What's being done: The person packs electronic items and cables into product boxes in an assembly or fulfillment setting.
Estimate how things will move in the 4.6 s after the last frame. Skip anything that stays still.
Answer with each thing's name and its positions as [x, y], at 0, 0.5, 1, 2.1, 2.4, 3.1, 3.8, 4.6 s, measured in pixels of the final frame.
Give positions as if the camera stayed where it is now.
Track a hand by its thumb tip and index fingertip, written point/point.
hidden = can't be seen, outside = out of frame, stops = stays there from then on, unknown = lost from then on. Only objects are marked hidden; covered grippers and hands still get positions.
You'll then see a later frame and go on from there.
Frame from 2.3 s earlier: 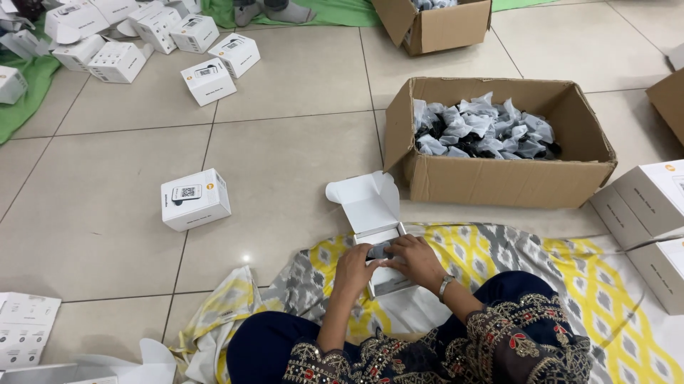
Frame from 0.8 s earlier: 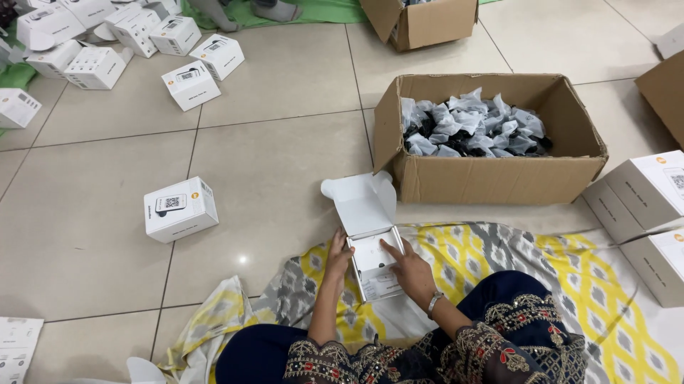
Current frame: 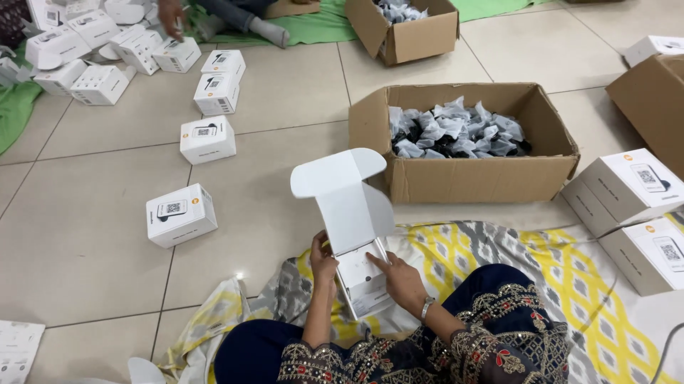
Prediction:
white product box with QR print: [363, 275] [366, 275] [367, 274] [365, 265] [368, 260] [367, 260] [364, 254] [367, 248]
left hand: [336, 256]/[329, 231] [335, 241]/[342, 228] [339, 248]/[333, 238] [333, 251]/[332, 250] [316, 245]/[327, 248] [357, 257]/[337, 239] [352, 255]/[343, 246] [336, 243]/[335, 235]
right hand: [394, 277]/[369, 251] [390, 270]/[390, 259] [394, 280]/[387, 270] [402, 244]/[390, 246] [418, 224]/[400, 231] [383, 247]/[384, 236] [385, 251]/[383, 257] [398, 227]/[398, 232]

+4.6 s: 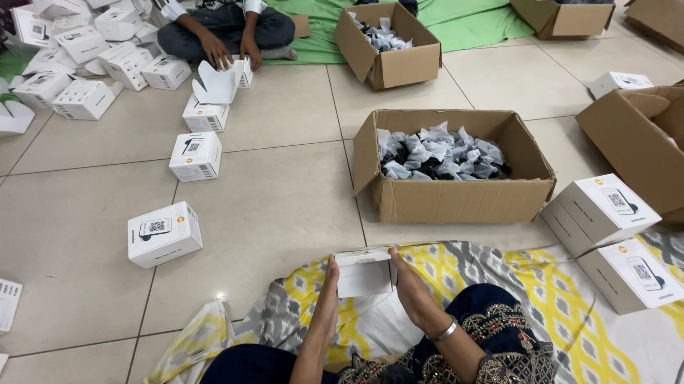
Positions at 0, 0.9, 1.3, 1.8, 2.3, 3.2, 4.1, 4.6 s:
white product box with QR print: [363, 273] [358, 261] [358, 262] [362, 275] [365, 277] [665, 298] outside outside
left hand: [332, 268]/[330, 259] [338, 267]/[329, 250] [337, 271]/[329, 252] [332, 268]/[339, 279] [343, 273]/[342, 279] [631, 282]/[607, 272] [596, 236]/[565, 239] [606, 219]/[573, 229]
right hand: [396, 251]/[394, 255] [376, 260]/[383, 237] [375, 266]/[383, 240] [378, 293]/[396, 254] [386, 304]/[395, 263] outside outside [665, 318]/outside

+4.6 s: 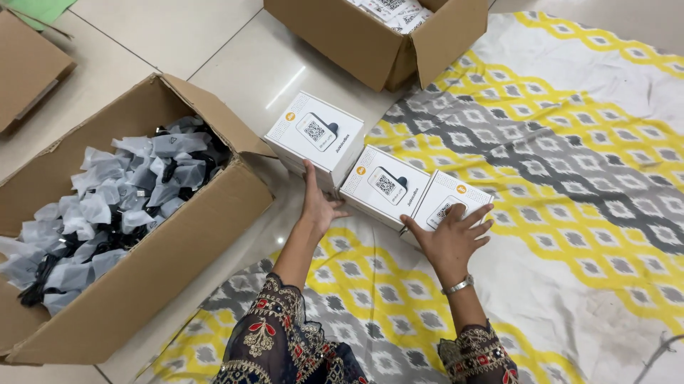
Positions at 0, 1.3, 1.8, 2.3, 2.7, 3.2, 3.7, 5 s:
white product box with QR print: [451, 213] [442, 217] [445, 208] [436, 204] stops
white product box with QR print: [314, 139] [314, 139] [323, 118] [328, 126] [304, 121] [307, 120] [318, 122] [315, 112]
white product box with QR print: [385, 189] [385, 189] [385, 189] [385, 189] [385, 189] [385, 189] [385, 189] [351, 172]
white product box with QR print: [310, 173] [310, 173] [310, 173] [322, 170] [297, 167] [307, 170] [315, 168] hidden
left hand: [304, 164]/[309, 172] [299, 149]/[305, 161] [316, 107]/[266, 67] [301, 131]/[296, 133] [305, 148]/[291, 176] [286, 130]/[267, 144] [297, 129]/[281, 141] [333, 149]/[278, 112]
right hand: [406, 220]/[458, 208] [409, 243]/[416, 185] [405, 233]/[424, 185] [337, 181]/[374, 130] [344, 149]/[347, 131] [355, 148]/[348, 118] [364, 136]/[358, 128] [379, 192]/[328, 170]

